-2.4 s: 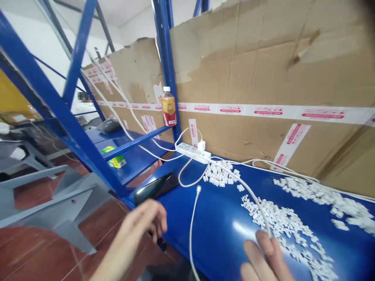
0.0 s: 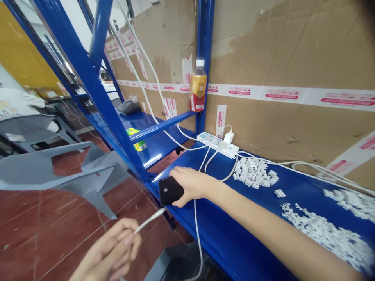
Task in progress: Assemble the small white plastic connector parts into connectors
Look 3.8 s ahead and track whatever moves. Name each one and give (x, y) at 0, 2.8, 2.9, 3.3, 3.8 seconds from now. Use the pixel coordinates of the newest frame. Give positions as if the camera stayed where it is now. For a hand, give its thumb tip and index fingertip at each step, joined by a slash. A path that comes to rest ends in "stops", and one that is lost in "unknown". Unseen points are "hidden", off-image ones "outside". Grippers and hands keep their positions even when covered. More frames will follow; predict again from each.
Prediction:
black smartphone: (175, 188) (237, 234) (236, 234) (210, 210) hidden
right hand: (166, 192)/(168, 181) (240, 270)/(216, 233) (238, 270)/(216, 234) (214, 240)/(194, 210) (284, 267)/(258, 243)

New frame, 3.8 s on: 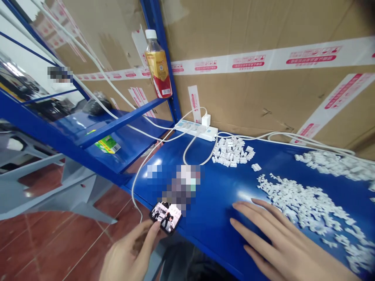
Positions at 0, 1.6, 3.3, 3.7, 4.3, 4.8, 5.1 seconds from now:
black smartphone: hidden (188, 153) (179, 166) stops
white charging cable: hidden (137, 182) (140, 202) (142, 227) (152, 196) (150, 196) (160, 171)

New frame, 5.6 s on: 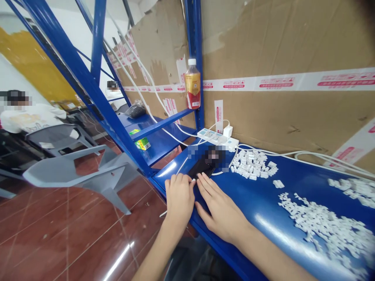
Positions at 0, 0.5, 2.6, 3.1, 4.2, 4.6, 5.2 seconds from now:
black smartphone: (205, 162) (205, 162) (199, 166) stops
white charging cable: (179, 169) (177, 173) (174, 198) (141, 208) (131, 212) (126, 214) (138, 195)
left hand: (193, 183)/(189, 182) (189, 189)/(185, 189) (151, 215)/(149, 212) (153, 226)/(152, 222) (125, 211)/(120, 203) (180, 253)/(187, 238) (186, 200)/(191, 199)
right hand: (195, 206)/(190, 185) (193, 206)/(187, 188) (187, 186)/(184, 176) (187, 188)/(183, 177) unknown

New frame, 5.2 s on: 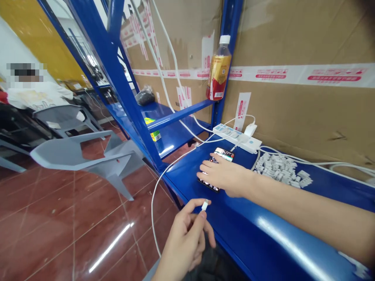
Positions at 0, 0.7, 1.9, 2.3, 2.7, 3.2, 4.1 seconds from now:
black smartphone: (216, 169) (220, 172) (219, 172) (222, 173) (220, 175) (206, 178) (202, 167)
white charging cable: (154, 195) (166, 178) (165, 174) stops
left hand: (210, 207)/(211, 203) (217, 193)/(218, 196) (209, 183)/(210, 190) (212, 186)/(214, 193) (213, 187)/(212, 197) (199, 191)/(194, 204) (187, 181)/(183, 196)
right hand: (210, 189)/(201, 178) (218, 191)/(206, 183) (212, 187)/(208, 174) (215, 191)/(212, 179) (209, 191)/(205, 180) (197, 195)/(195, 184) (227, 175)/(231, 170)

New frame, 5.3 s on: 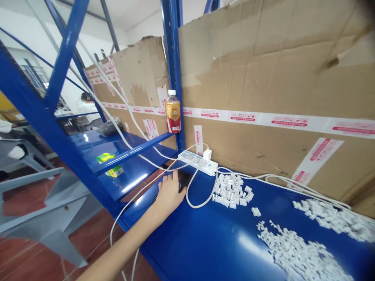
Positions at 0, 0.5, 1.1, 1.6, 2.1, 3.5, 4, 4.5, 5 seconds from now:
white charging cable: (117, 219) (121, 220) (214, 170) stops
white plastic connector housing: hidden hidden hidden hidden (356, 240) (356, 272) (348, 275) outside (365, 262)
small white plastic lever clip: hidden hidden hidden hidden hidden (336, 263) (337, 266) outside (357, 258)
left hand: (184, 184)/(180, 175) (186, 181)/(182, 172) (292, 250)/(286, 235) outside outside (339, 266)/(344, 267) (341, 271)/(351, 274) outside/(337, 273) outside

